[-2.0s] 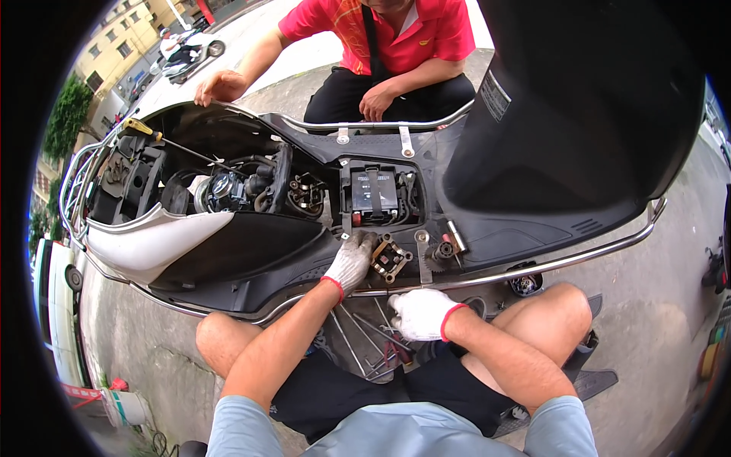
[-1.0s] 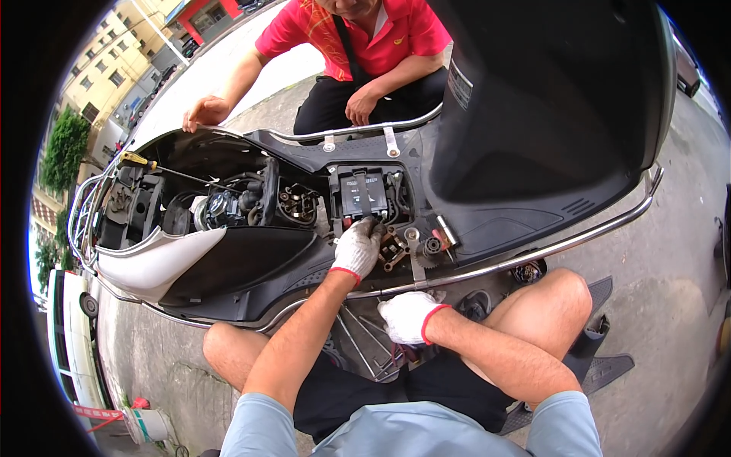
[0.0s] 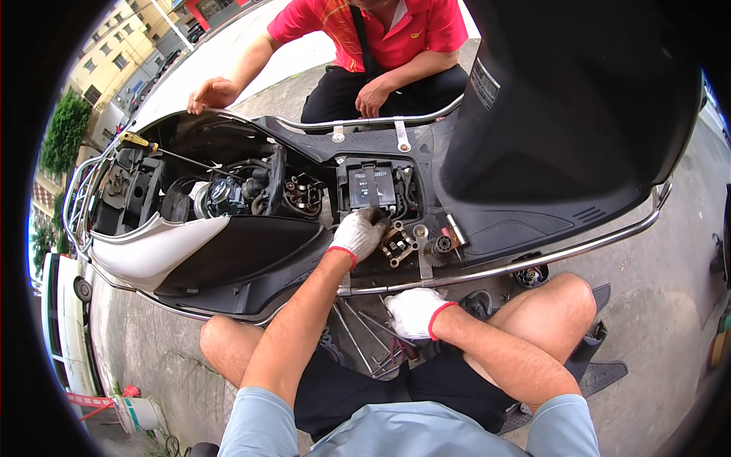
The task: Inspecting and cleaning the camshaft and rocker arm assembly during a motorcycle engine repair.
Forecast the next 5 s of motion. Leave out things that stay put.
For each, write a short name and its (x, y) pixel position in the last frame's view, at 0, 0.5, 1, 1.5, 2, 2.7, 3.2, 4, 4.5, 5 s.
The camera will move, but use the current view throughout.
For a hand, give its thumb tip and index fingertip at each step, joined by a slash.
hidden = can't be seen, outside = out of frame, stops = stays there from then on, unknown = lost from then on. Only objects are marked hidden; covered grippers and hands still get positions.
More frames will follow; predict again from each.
camshaft with sprocket: (442, 243) (442, 243) (442, 243) (442, 243) (442, 243) (441, 242) (445, 224) (381, 252) (373, 263) (387, 258)
pink cleaning rag: hidden hidden hidden hidden (360, 252) (361, 246) (368, 255) (370, 225) (367, 231) (366, 239)
left hand: (385, 221)/(378, 216) (376, 221)/(373, 219) (353, 256)/(358, 254) (364, 266)/(379, 259) (346, 243)/(347, 247) (343, 239)/(343, 230) (351, 248)/(354, 236) (365, 252)/(364, 229) (358, 253)/(363, 235) (352, 245)/(359, 240)
right hand: (397, 320)/(398, 314) (396, 321)/(397, 315) (381, 317)/(386, 308) (366, 285)/(357, 245) (415, 224)/(412, 213) (446, 233)/(462, 225) (460, 211)/(459, 218) (395, 259)/(393, 241) (392, 251)/(389, 256) (404, 249)/(403, 250)

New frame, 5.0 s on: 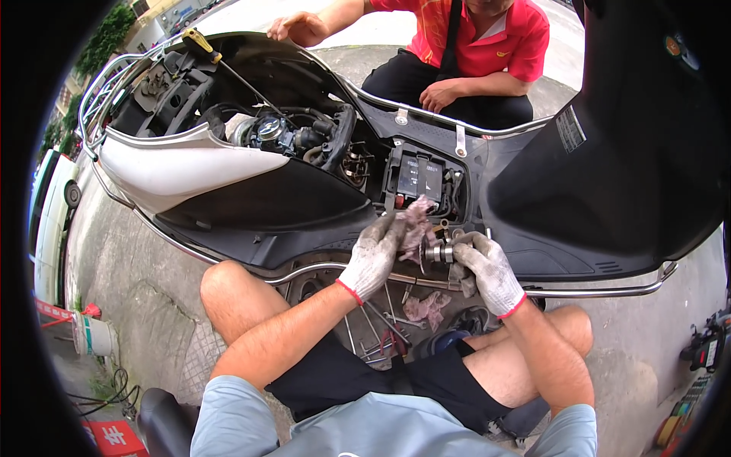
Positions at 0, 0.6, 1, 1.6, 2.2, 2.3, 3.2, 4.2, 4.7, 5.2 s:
pink cleaning rag: (415, 226) (429, 280) (409, 229) (439, 225) (404, 217) (409, 221) (443, 236) (409, 220) (415, 224) (415, 217)
left hand: (402, 228)/(406, 225) (421, 257)/(423, 244) (408, 234)/(430, 238) (415, 267)/(422, 248) (402, 232)/(406, 232) (405, 232)/(415, 236) (416, 254)/(420, 242) (403, 238)/(403, 225) (427, 254)/(427, 232) (429, 273)/(410, 214)
right hand: (456, 247)/(450, 248) (450, 249)/(439, 258) (444, 257)/(448, 243) (444, 259)/(451, 249) (441, 265)/(442, 252) (445, 264)/(445, 252) (438, 272)/(439, 256) (453, 259)/(447, 243) (454, 259)/(453, 234) (456, 262)/(457, 230)

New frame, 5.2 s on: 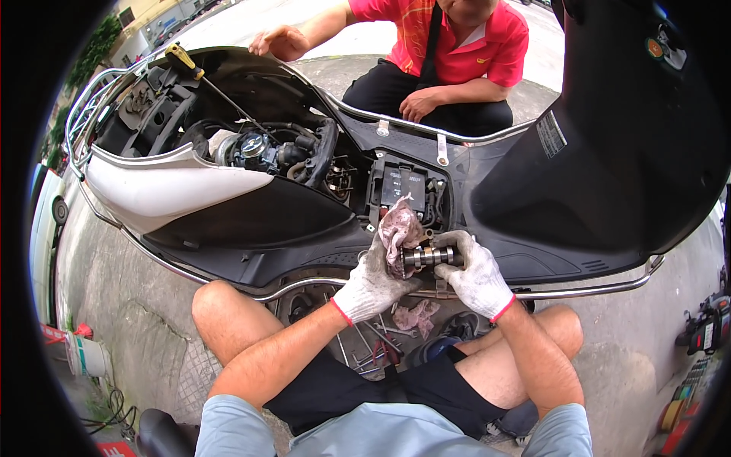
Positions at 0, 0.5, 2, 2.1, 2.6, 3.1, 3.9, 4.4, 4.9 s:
camshaft with sprocket: (425, 256) (428, 262) (427, 262) (428, 262) (428, 269) (429, 266) (488, 234) (482, 240) (481, 241)
pink cleaning rag: (400, 230) (399, 295) (396, 296) (397, 295) (403, 257) (403, 256) (422, 316) stops
left hand: (417, 283)/(395, 226) (405, 247)/(420, 264) (407, 254)/(415, 261) (403, 246)/(421, 270) (402, 280)/(410, 269) (405, 269)/(403, 266) (411, 331)/(407, 323) (395, 335)/(408, 319) (403, 329)/(407, 319)
right hand: (443, 271)/(442, 240) (443, 274)/(440, 243) (444, 272)/(440, 241) (444, 273)/(440, 242) (436, 277)/(441, 254) (438, 274)/(442, 258) (495, 232)/(502, 223) (486, 238)/(494, 231) (483, 240)/(491, 232)

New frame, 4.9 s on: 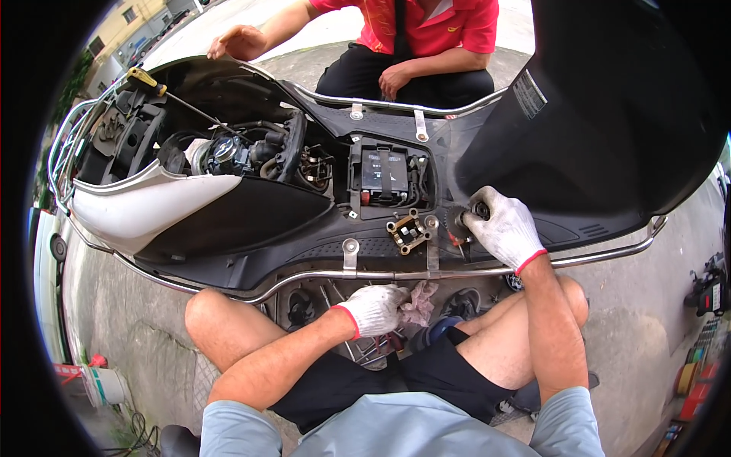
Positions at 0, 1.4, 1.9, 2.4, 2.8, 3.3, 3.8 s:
camshaft with sprocket: (468, 216) (463, 216) (459, 219) (455, 220) (450, 197) (445, 206) (446, 208)
pink cleaning rag: (413, 304) (377, 225) (391, 217) (392, 217) (379, 222) (408, 317) (404, 319)
left hand: (399, 315)/(403, 304) (375, 229)/(384, 203) (396, 223)/(402, 207) (389, 220)/(393, 206) (375, 215)/(372, 202) (423, 297)/(420, 288) (414, 305)/(409, 296)
right hand: (470, 215)/(478, 205) (463, 217)/(470, 207) (458, 223)/(465, 210) (456, 225)/(461, 212) (456, 201)/(462, 187) (451, 209)/(456, 197) (451, 213)/(457, 198)

